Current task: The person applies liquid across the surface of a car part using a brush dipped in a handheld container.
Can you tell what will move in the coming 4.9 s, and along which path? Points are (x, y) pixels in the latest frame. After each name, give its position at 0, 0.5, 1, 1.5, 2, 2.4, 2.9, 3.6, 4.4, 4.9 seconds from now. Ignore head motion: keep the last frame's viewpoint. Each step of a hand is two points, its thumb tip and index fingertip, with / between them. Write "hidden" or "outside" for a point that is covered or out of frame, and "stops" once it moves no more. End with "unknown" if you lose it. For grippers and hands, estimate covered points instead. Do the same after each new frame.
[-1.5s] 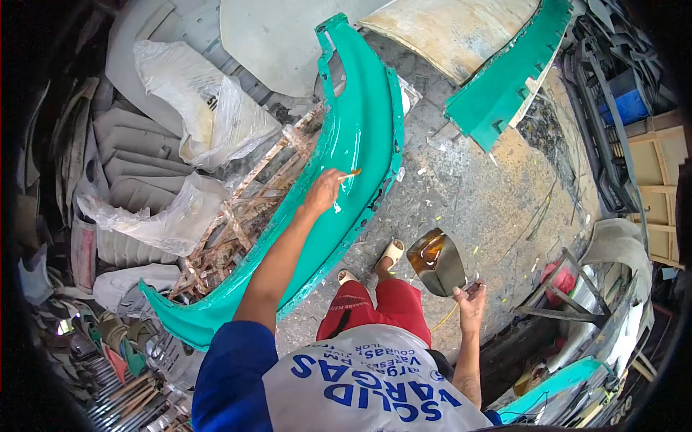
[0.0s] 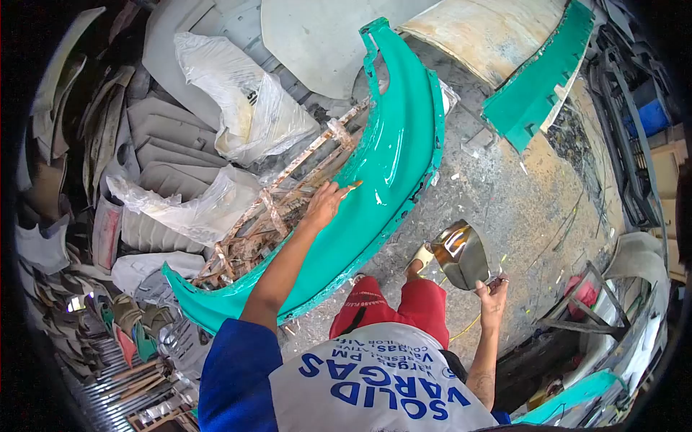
small paintbrush: (347, 189) (303, 260) (306, 242) (258, 283) (278, 281) (274, 272) (285, 264) (297, 262) (290, 268) (334, 231)
cut-open metal can: (462, 256) (401, 299) (350, 306) (318, 295) (302, 272) (315, 238) (309, 213) (320, 172) stops
left hand: (340, 198)/(348, 189) (295, 262)/(303, 259) (305, 243)/(314, 242) (252, 288)/(255, 282) (276, 287)/(277, 280) (275, 281)/(273, 276) (296, 269)/(287, 266) (304, 264)/(299, 262) (300, 269)/(294, 269) (335, 235)/(327, 229)
right hand: (477, 283)/(493, 273) (413, 328)/(428, 322) (359, 330)/(378, 327) (324, 314)/(353, 307) (308, 285)/(330, 261) (324, 241)/(338, 217) (315, 212)/(331, 191) (328, 158)/(338, 143) (327, 151)/(336, 137) (326, 152)/(337, 140)

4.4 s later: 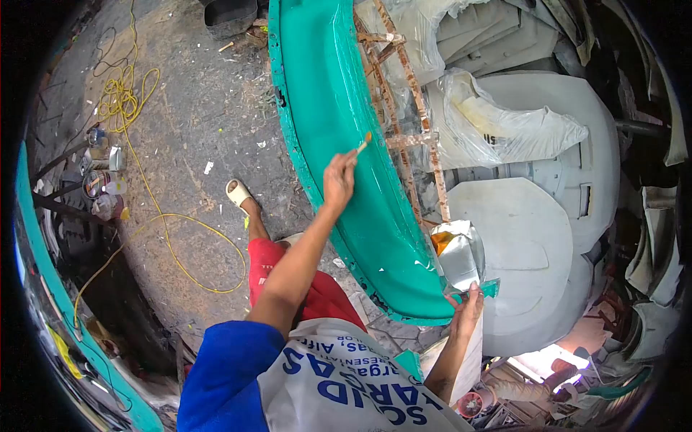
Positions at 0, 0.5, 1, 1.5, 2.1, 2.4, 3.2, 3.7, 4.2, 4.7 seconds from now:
small paintbrush: (360, 149) (381, 222) (364, 172) (339, 84) (376, 190) (359, 154) (369, 168) (338, 108) (338, 95) (371, 166)
cut-open metal can: (457, 255) (456, 253) (457, 257) (454, 243) (464, 253) (467, 267) (465, 259) (457, 239) (465, 248) (476, 260)
left hand: (353, 162)/(355, 152) (376, 221)/(385, 215) (356, 169)/(363, 169) (322, 79)/(336, 79) (372, 200)/(374, 193) (354, 150)/(356, 150) (371, 176)/(369, 178) (339, 123)/(341, 121) (339, 104)/(341, 102) (365, 166)/(373, 164)
right hand: (474, 285)/(472, 283) (472, 282)/(469, 283) (471, 286)/(469, 286) (472, 275)/(467, 273) (478, 284)/(474, 284) (481, 299)/(475, 295) (476, 293)/(472, 291) (473, 271)/(469, 272) (482, 281)/(477, 279) (491, 293)/(486, 288)

